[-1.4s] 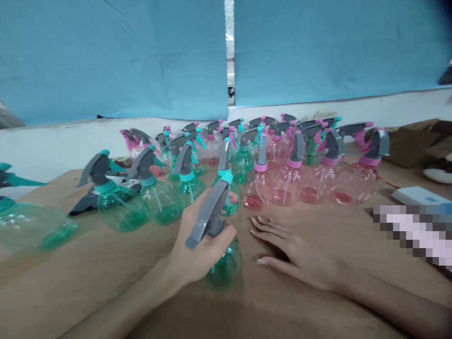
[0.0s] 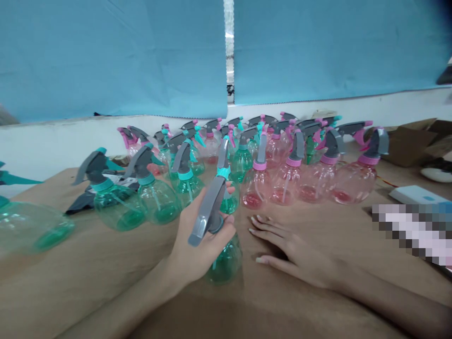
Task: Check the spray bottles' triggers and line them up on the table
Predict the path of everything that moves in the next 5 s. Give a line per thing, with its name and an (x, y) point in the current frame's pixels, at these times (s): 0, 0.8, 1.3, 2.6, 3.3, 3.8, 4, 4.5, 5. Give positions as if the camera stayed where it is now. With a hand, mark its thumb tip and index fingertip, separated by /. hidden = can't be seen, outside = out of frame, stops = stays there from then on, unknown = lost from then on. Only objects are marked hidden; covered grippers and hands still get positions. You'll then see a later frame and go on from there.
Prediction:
green spray bottle with grey trigger head: (220, 237) (218, 241) (217, 241) (220, 237) (220, 237) (219, 242) (219, 243) (220, 241) (212, 251)
left hand: (229, 219)/(231, 189) (225, 224)/(235, 202) (227, 225)/(234, 204) (232, 216)/(234, 189) (232, 218)/(235, 189) (229, 225)/(237, 204) (229, 227)/(236, 212) (235, 222)/(242, 190) (229, 231)/(233, 195)

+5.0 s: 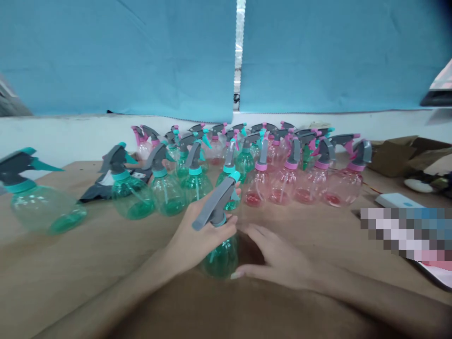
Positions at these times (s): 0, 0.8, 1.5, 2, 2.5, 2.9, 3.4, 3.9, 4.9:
green spray bottle with grey trigger head: (219, 234) (75, 262) (84, 209) (90, 202) (87, 194) stops
green spray bottle with grey trigger head: (129, 186) (129, 186) (129, 186) (130, 195) (127, 199) (116, 228) (160, 271) (211, 248) (217, 233)
left hand: (234, 216)/(239, 188) (75, 261)/(79, 242) (87, 197)/(81, 186) (96, 192)/(82, 183) (56, 239)/(36, 222) (85, 237)/(82, 214) (172, 239)/(169, 213) (227, 216)/(226, 201) (235, 210)/(233, 194)
right hand: (237, 277)/(230, 228) (69, 313)/(89, 243) (100, 209)/(133, 179) (104, 208)/(137, 184) (98, 216)/(136, 189) (87, 252)/(129, 208) (129, 320)/(167, 249) (235, 279)/(234, 237) (256, 260)/(247, 233)

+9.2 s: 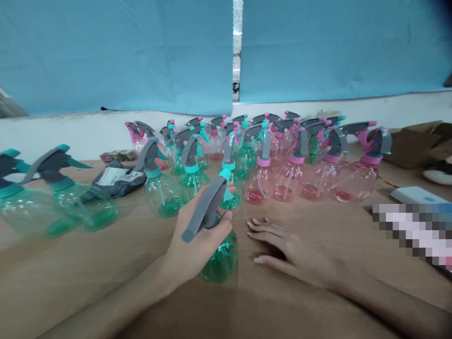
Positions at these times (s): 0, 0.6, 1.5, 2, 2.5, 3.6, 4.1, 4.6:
left hand: (228, 212)/(231, 189) (224, 216)/(232, 196) (222, 219)/(227, 208) (224, 216)/(228, 202) (224, 214)/(228, 200) (223, 216)/(224, 209) (226, 212)/(228, 199) (227, 210)/(228, 189)

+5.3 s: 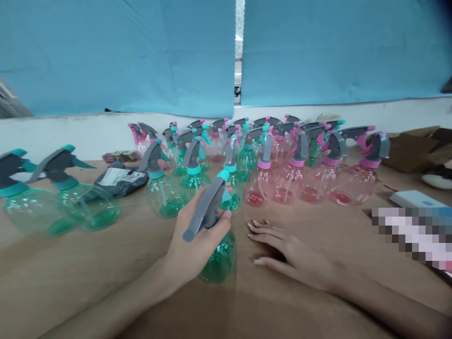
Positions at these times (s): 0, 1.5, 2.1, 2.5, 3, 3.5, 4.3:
green spray bottle with grey trigger head: (214, 235) (213, 238) (119, 265) (105, 228) (116, 206) (120, 201) (122, 195)
green spray bottle with grey trigger head: (163, 184) (163, 184) (163, 184) (163, 184) (163, 184) (163, 184) (162, 193)
left hand: (228, 210)/(230, 190) (226, 210)/(225, 201) (135, 231)/(131, 200) (71, 240)/(70, 220) (92, 239)/(96, 225) (102, 234)/(105, 221) (123, 237)/(133, 229)
right hand: (261, 265)/(247, 234) (245, 275)/(238, 232) (113, 288)/(141, 241) (90, 242)/(117, 210) (106, 217)/(127, 188) (109, 210)/(130, 181) (142, 198)/(172, 176)

